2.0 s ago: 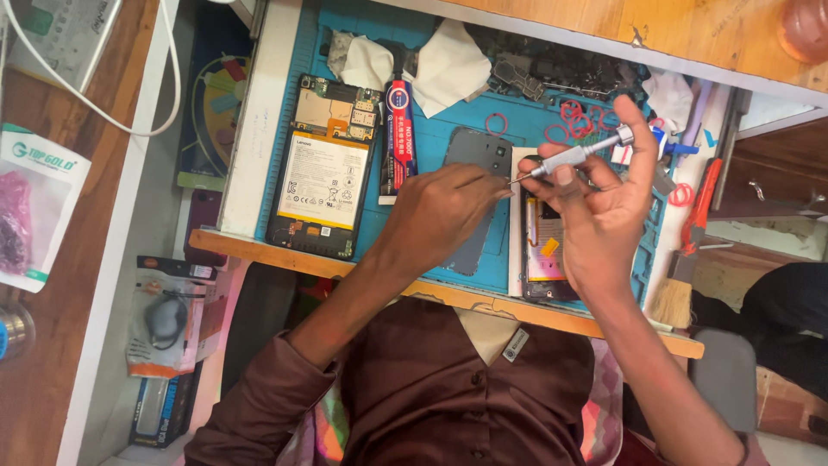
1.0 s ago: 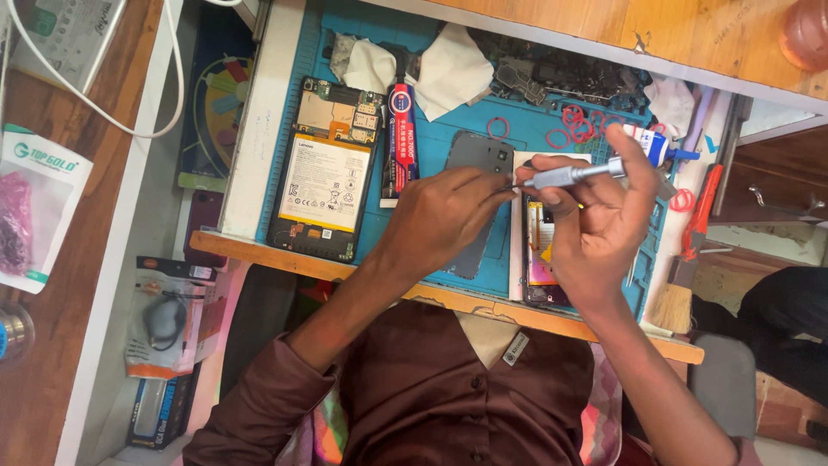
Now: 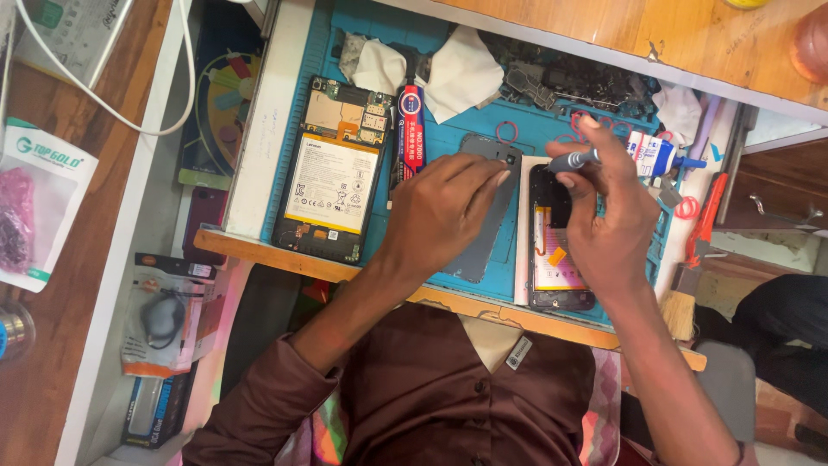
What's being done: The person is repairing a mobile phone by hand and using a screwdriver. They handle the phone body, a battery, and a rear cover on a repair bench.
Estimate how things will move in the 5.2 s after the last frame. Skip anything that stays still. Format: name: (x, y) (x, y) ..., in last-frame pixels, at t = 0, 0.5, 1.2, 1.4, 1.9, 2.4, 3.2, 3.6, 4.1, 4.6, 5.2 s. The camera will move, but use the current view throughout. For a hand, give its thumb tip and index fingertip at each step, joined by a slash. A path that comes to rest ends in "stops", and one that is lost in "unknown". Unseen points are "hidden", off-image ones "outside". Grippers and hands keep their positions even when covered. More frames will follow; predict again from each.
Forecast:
silver precision screwdriver: (573, 160) (572, 157) (570, 154) (573, 152) (583, 143) (527, 163) (502, 180) (554, 185) (573, 188) (623, 207) (611, 222)
left hand: (500, 179)/(500, 167) (482, 160)/(485, 147) (451, 130)/(451, 119) (451, 134)/(451, 123) (452, 136)/(451, 125) (452, 140)/(452, 129) (453, 146)/(453, 133) (499, 200)/(498, 182) (503, 215)/(501, 201) (492, 183)/(498, 174) (539, 243)/(543, 229)
right hand: (572, 170)/(592, 123) (556, 166)/(583, 120) (562, 164)/(588, 113) (561, 163)/(588, 112) (559, 157)/(602, 102) (507, 179)/(552, 115) (481, 199)/(521, 128) (537, 198)/(594, 133) (560, 199)/(620, 147) (618, 216)/(667, 168) (603, 236)/(653, 182)

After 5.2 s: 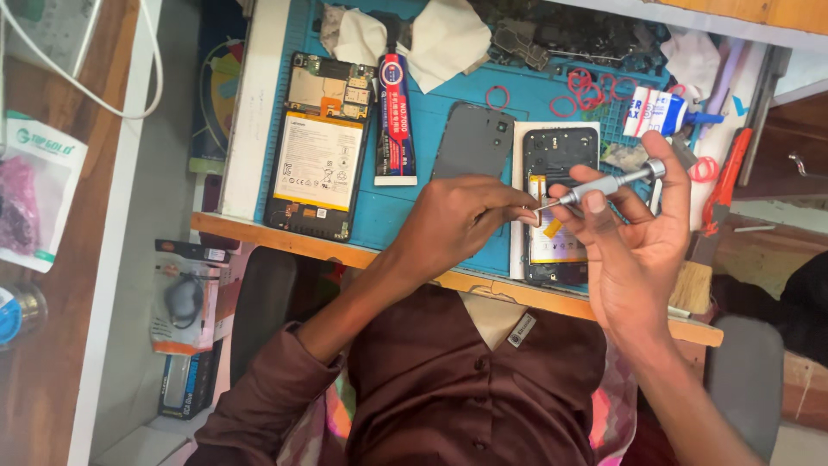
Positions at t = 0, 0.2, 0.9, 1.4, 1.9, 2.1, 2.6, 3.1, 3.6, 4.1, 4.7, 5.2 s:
silver precision screwdriver: (603, 188) (600, 191) (622, 189) (661, 235) (656, 236) (658, 238) (656, 238) (628, 271) (630, 268) (626, 268) (654, 267) (664, 253)
left hand: (527, 214)/(531, 199) (527, 219)/(532, 203) (524, 218)/(531, 205) (523, 269)/(535, 263) (527, 268)/(537, 264) (528, 269)/(537, 265) (526, 266)/(540, 263) (526, 266)/(540, 265) (534, 267)/(543, 261) (552, 265)/(556, 253) (569, 262)/(573, 252) (561, 262)/(568, 253)
right hand: (592, 202)/(648, 143) (590, 203)/(649, 142) (611, 207)/(678, 141) (639, 235)/(696, 192) (633, 234)/(691, 195) (633, 234)/(694, 195) (630, 240)/(690, 201) (634, 274)/(651, 252) (628, 273)/(663, 246) (635, 275)/(643, 254) (638, 273)/(688, 236) (646, 259)/(738, 229)

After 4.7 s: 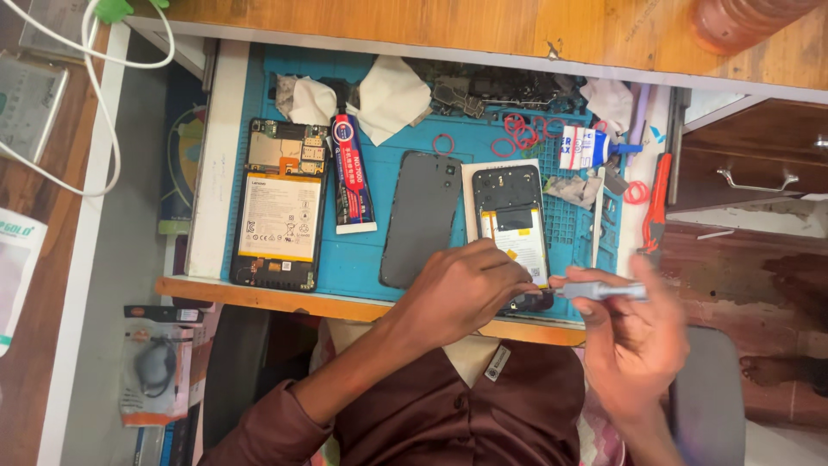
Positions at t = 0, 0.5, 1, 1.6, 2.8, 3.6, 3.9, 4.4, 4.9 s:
left hand: (521, 292)/(524, 282) (514, 292)/(521, 283) (520, 296)/(519, 281) (519, 297)/(520, 283) (509, 285)/(518, 274) (513, 313)/(524, 299) (515, 309)/(525, 299) (529, 311)/(536, 295) (529, 307)/(532, 293)
right hand: (585, 297)/(622, 260) (590, 284)/(666, 250) (586, 285)/(657, 253) (587, 286)/(658, 252) (586, 292)/(623, 248) (581, 290)/(622, 243) (590, 282)/(645, 234) (592, 281)/(646, 240) (599, 282)/(658, 243)

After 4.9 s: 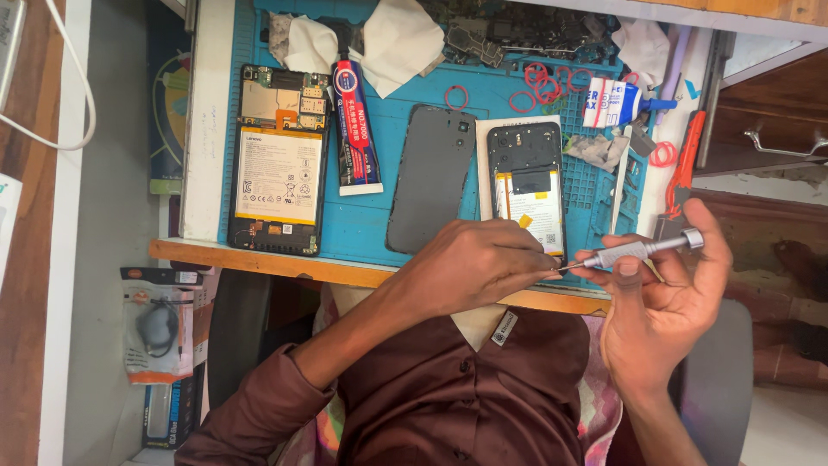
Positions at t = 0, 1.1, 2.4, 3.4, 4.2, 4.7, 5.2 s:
silver precision screwdriver: (631, 252) (620, 281) (626, 242) (592, 267) (598, 280) (596, 285) (586, 280)
left hand: (545, 280)/(548, 265) (538, 281)/(544, 269) (510, 217)/(524, 215) (520, 220)/(524, 217) (518, 221)/(525, 216) (516, 223)/(522, 219) (515, 222)/(523, 222)
right hand: (624, 254)/(689, 212) (612, 284)/(681, 266) (611, 258)/(670, 189) (576, 278)/(604, 242) (607, 284)/(616, 268) (601, 289)/(610, 273) (598, 288)/(596, 272)

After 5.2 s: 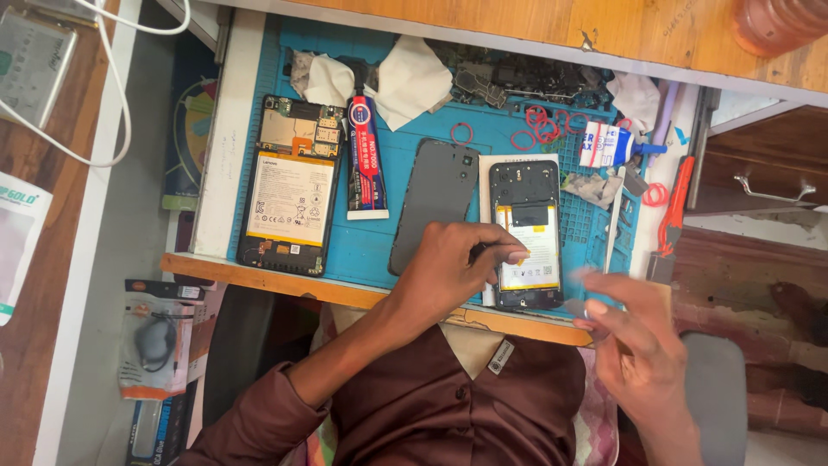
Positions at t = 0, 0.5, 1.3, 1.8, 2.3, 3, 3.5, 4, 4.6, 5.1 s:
silver precision screwdriver: (582, 308) (613, 276) (634, 258) (598, 254) (602, 256) (615, 256) (593, 266) (595, 266) (601, 267) (591, 288)
open black phone body with yellow battery tab: (527, 234) (527, 234) (523, 219) stops
left hand: (516, 250)/(523, 250) (512, 253)/(526, 249) (521, 265)/(528, 260) (528, 274)/(534, 267) (526, 274)/(533, 270) (520, 267)/(525, 265) (511, 256)/(522, 253) stops
right hand: (594, 316)/(591, 301) (594, 287)/(651, 224) (610, 263)/(693, 220) (574, 260)/(657, 213) (579, 261)/(659, 214) (592, 259)/(661, 214) (573, 269)/(628, 216) (569, 271)/(628, 218) (584, 276)/(654, 218) (586, 295)/(640, 251)

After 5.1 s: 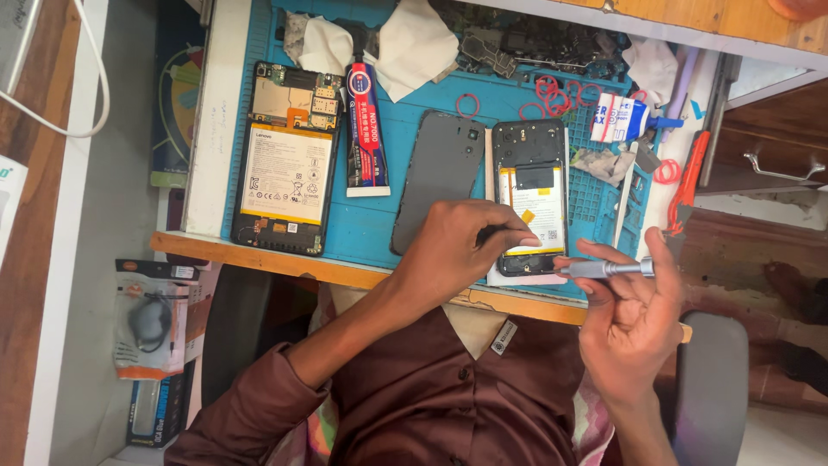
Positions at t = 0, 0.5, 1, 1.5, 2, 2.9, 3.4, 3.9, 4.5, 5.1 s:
silver precision screwdriver: (600, 269) (597, 274) (580, 284) (580, 279) (579, 275) (610, 266) (610, 260) (612, 261) (594, 255) (585, 258)
left hand: (520, 234)/(529, 229) (522, 234)/(530, 229) (525, 236)/(533, 231) (525, 237)/(531, 231) (526, 237)/(532, 232) (527, 258)/(532, 250) (535, 277)/(533, 264) (533, 276)/(533, 264) (516, 234)/(524, 222) (518, 237)/(525, 224)
right hand: (595, 276)/(655, 230) (591, 281)/(636, 243) (584, 284)/(603, 266) (578, 288)/(601, 270) (583, 282)/(602, 263) (589, 269)/(665, 232) (587, 261)/(675, 226) (589, 261)/(679, 229) (573, 260)/(640, 215) (559, 260)/(628, 223)

